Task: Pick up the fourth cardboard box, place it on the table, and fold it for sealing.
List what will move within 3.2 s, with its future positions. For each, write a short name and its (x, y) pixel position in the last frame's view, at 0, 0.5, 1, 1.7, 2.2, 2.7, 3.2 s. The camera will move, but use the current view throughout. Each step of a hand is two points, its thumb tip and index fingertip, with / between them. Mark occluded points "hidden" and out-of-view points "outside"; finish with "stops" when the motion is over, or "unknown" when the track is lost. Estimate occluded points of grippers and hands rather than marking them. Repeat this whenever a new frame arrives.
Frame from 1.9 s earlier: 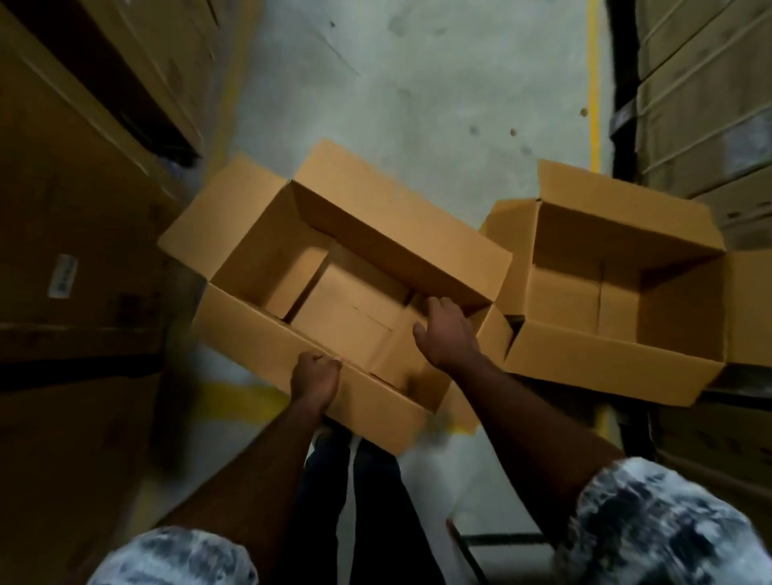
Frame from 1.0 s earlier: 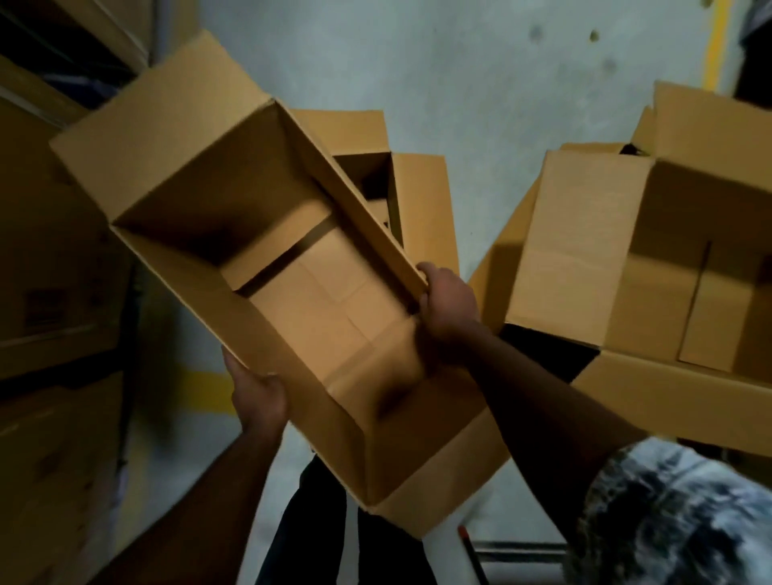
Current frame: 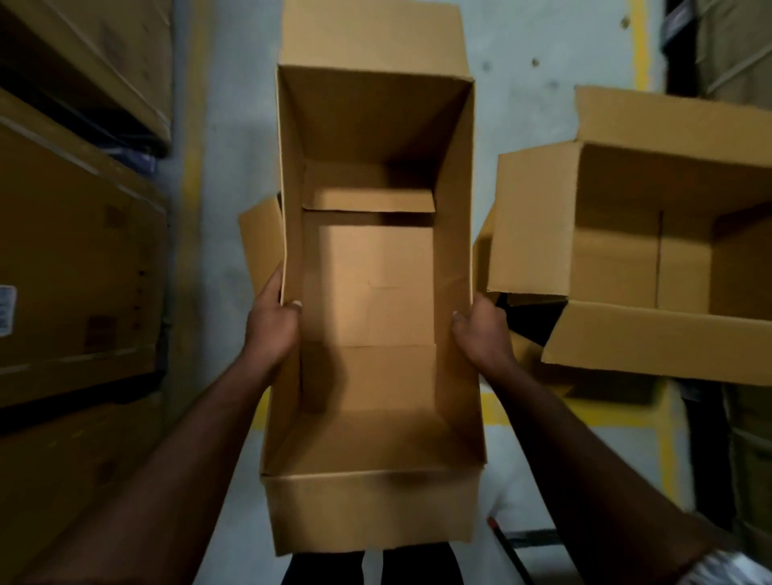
long brown cardboard box: (372, 277) (470, 321) outside hidden hidden hidden hidden
left hand: (295, 305)/(290, 267) (333, 271)/(353, 174) unknown
right hand: (458, 313)/(458, 297) (615, 380)/(616, 355) unknown

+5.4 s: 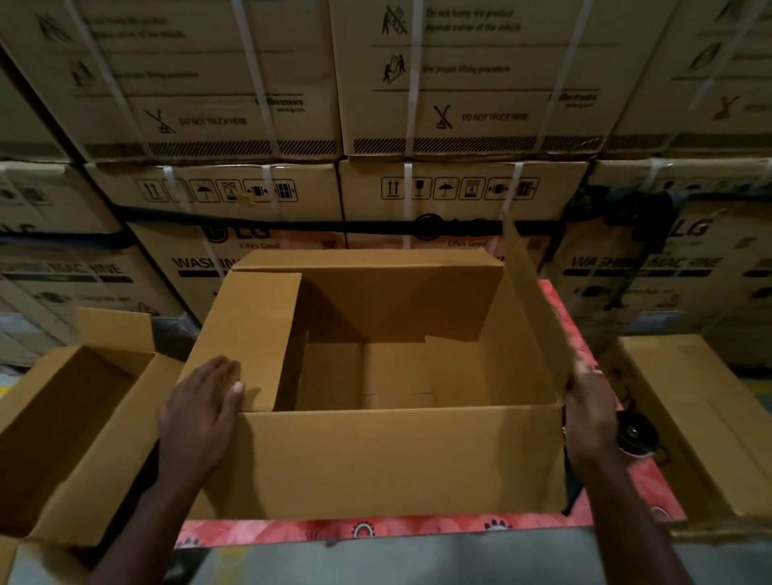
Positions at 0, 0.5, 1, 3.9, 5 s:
long brown cardboard box: (386, 368) (370, 367) (368, 370) (364, 370) (363, 353)
left hand: (235, 383)/(228, 364) (237, 387)/(227, 366) (263, 314)/(248, 295) (151, 384)/(153, 375) (320, 332)/(317, 320)
right hand: (574, 359)/(540, 343) (513, 396)/(503, 362) (483, 308)/(507, 277) (577, 337)/(565, 342) (434, 331)/(436, 314)

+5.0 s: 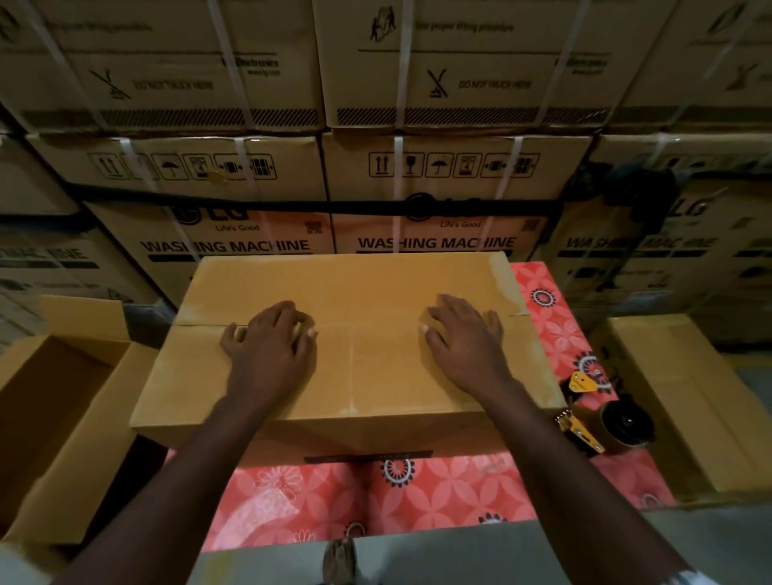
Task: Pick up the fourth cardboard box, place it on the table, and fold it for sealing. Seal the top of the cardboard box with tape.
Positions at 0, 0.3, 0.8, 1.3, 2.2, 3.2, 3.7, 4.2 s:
yellow and black tape dispenser: (600, 420) (600, 420) (602, 432) (656, 263) (142, 259) (160, 281) (170, 284) (178, 286)
left hand: (305, 329)/(300, 316) (304, 332)/(302, 319) (311, 330)/(308, 313) (308, 331)/(307, 322) (101, 301)/(129, 304) (144, 331)/(161, 330) (166, 342)/(177, 342) (160, 342)/(160, 331)
right hand: (429, 326)/(430, 306) (558, 358)/(564, 345) (560, 448)/(553, 452) (583, 312)/(587, 332) (212, 308)/(220, 303) (230, 318)/(239, 305) (231, 312)/(251, 304) (236, 319)/(253, 307)

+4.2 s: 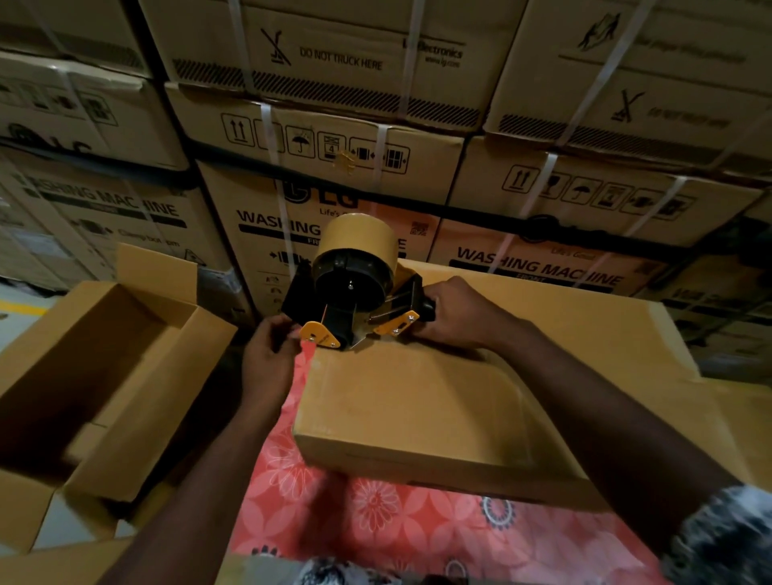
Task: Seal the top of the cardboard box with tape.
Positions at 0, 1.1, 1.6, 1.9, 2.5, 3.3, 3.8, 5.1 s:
long brown cardboard box: (501, 386) (511, 393) (520, 396) (514, 389) (517, 391) (515, 391) (525, 397) (506, 388)
yellow and black tape dispenser: (357, 289) (400, 305) (456, 306) (469, 309) (536, 324) (569, 334) (630, 336) (713, 360)
left hand: (297, 337)/(295, 323) (376, 364)/(361, 360) (376, 364)/(361, 317) (423, 374)/(400, 343) (446, 383)/(422, 330) (530, 396)/(498, 378) (526, 395)/(502, 350) (686, 422)/(654, 366)
right hand: (397, 332)/(411, 321) (456, 312)/(458, 299) (517, 313)/(521, 307) (524, 311)/(528, 306) (601, 329)/(603, 319) (650, 318)/(631, 304) (712, 339)/(692, 326) (756, 375)/outside

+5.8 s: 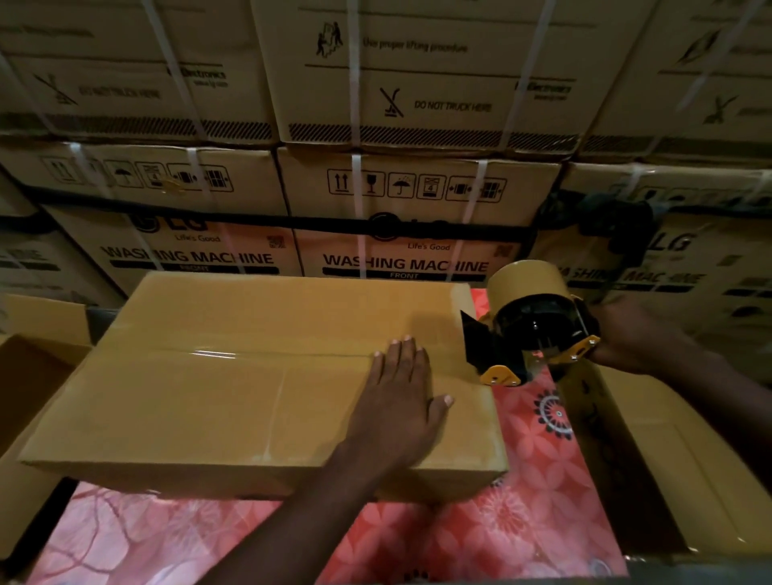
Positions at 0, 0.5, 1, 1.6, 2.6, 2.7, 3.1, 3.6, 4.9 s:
yellow and black tape dispenser: (531, 332) (540, 328) (534, 348) (527, 395) (509, 430) stops
left hand: (449, 391)/(423, 341) (506, 412)/(475, 347) (504, 407)/(475, 341) (507, 407)/(476, 342) (443, 386)/(427, 345) (428, 380)/(409, 340) (396, 381)/(379, 337) (264, 367)/(257, 326) (111, 353)/(128, 338)
right hand: (570, 350)/(586, 338) (569, 352)/(590, 339) (562, 362)/(570, 353) (557, 445)/(553, 449) (476, 372)/(479, 355) (482, 378)/(486, 345) (429, 375)/(459, 347) (358, 362)/(403, 336) (161, 368)/(218, 331)

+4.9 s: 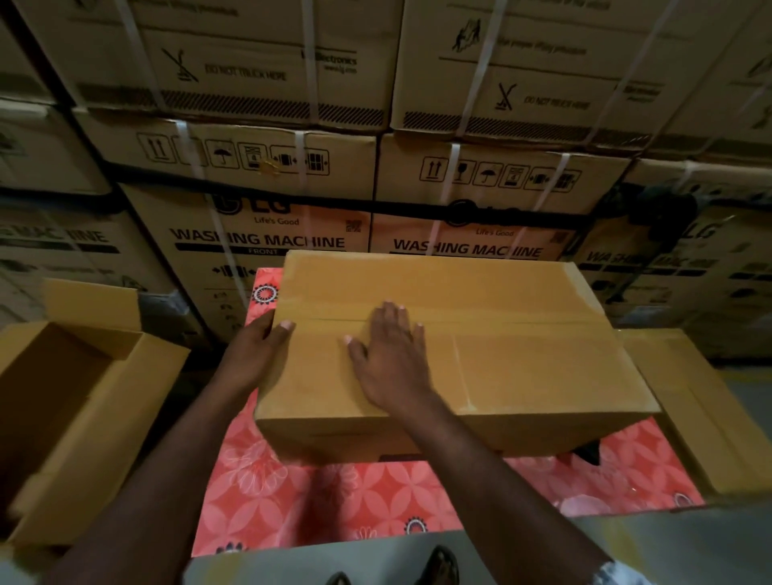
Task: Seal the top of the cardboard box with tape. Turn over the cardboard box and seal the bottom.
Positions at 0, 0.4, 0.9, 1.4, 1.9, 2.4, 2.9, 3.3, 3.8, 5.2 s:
long brown cardboard box: (446, 356) (450, 354) (451, 353) (358, 326) (471, 352) (560, 371) (547, 369) (551, 371) stops
yellow and black tape dispenser: (587, 452) (587, 452) (587, 452) (587, 452) (587, 452) (587, 452) (587, 452) (587, 452) (645, 405) (585, 487)
left hand: (286, 325)/(289, 312) (283, 332)/(303, 337) (316, 257)/(300, 239) (201, 311)/(186, 303) (357, 426)/(336, 413) (548, 463)/(538, 438) (551, 479)/(532, 436) (561, 475)/(532, 438) (565, 477)/(532, 437) (467, 493)/(503, 491)
right hand: (349, 336)/(382, 303) (298, 340)/(328, 302) (249, 382)/(283, 309) (246, 461)/(233, 383) (521, 484)/(483, 434) (585, 469)/(568, 411) (569, 472)/(573, 420) (608, 476)/(649, 441) (586, 412)/(568, 420) (581, 462)/(560, 433)

